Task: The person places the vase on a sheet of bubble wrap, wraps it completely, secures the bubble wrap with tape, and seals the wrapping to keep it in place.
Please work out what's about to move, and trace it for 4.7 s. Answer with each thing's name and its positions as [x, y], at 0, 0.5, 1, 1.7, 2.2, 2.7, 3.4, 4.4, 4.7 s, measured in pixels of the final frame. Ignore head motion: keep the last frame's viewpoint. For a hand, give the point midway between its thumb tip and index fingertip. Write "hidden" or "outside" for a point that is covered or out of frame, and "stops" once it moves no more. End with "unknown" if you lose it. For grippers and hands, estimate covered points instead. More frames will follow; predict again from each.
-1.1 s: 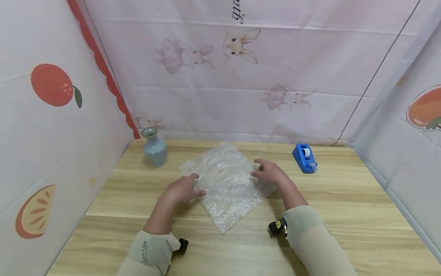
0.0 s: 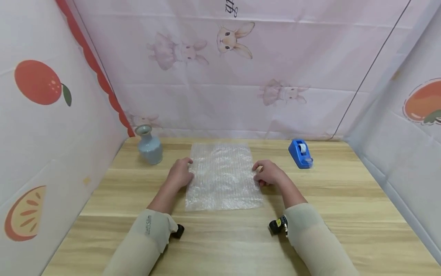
light blue ceramic vase: [150, 146] [150, 146] [150, 146] [150, 146] [150, 146] [151, 148] [161, 145] [194, 160] [203, 162]
left hand: [190, 168] [200, 174] [199, 173] [163, 138] [142, 130] [147, 129] [148, 130] [173, 151] [183, 152]
right hand: [250, 175] [252, 173] [253, 174] [253, 175] [254, 176] [254, 176] [253, 176] [246, 168] [230, 161]

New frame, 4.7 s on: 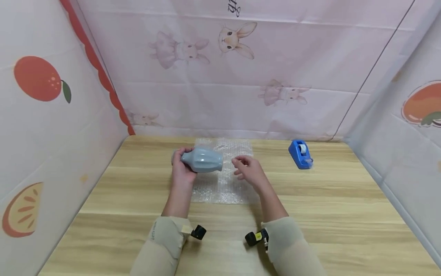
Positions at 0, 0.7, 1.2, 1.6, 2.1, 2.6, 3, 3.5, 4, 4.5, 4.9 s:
light blue ceramic vase: [203, 160] [213, 163] [223, 162] [223, 170] stops
left hand: [184, 150] [195, 151] [199, 152] [203, 163] [204, 164] [203, 161] [202, 162] [199, 158] [225, 173] [224, 178] [225, 182]
right hand: [230, 160] [225, 162] [236, 158] [236, 166] [236, 167] [236, 167] [235, 169] [236, 176] [231, 202] [232, 199] [233, 185]

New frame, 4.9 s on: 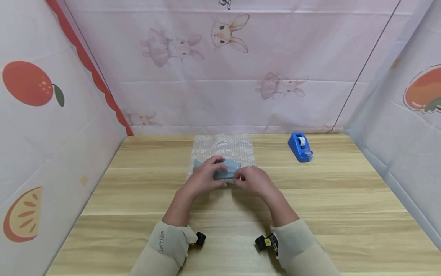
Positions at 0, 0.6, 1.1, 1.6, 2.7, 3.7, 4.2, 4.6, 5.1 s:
left hand: [223, 178] [220, 177] [221, 175] [220, 175] [220, 165] [221, 170] [222, 170] [221, 169] [222, 166]
right hand: [232, 182] [232, 177] [231, 174] [222, 168] [222, 165] [223, 170] [220, 174] stops

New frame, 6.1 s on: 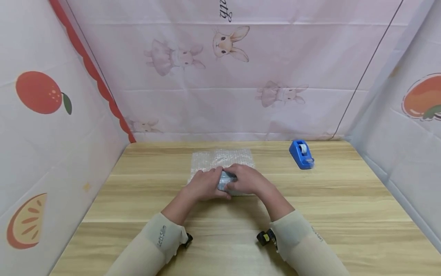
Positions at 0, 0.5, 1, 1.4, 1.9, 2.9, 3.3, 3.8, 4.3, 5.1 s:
left hand: [224, 186] [224, 188] [226, 183] [224, 186] [225, 179] [222, 186] [225, 177] stops
right hand: [221, 178] [221, 180] [224, 186] [224, 186] [225, 184] [225, 185] [225, 183] [225, 184] [226, 186] [227, 187]

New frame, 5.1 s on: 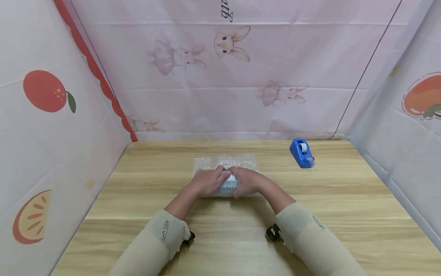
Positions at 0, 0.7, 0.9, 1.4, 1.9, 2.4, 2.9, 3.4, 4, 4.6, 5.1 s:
left hand: [223, 174] [223, 171] [223, 170] [224, 170] [224, 169] [228, 182] [224, 186] stops

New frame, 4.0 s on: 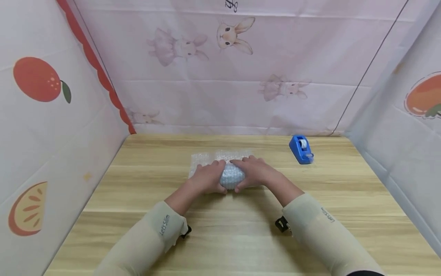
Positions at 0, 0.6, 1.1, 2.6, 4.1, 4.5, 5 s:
right hand: [229, 175] [227, 175] [221, 179] [221, 184] stops

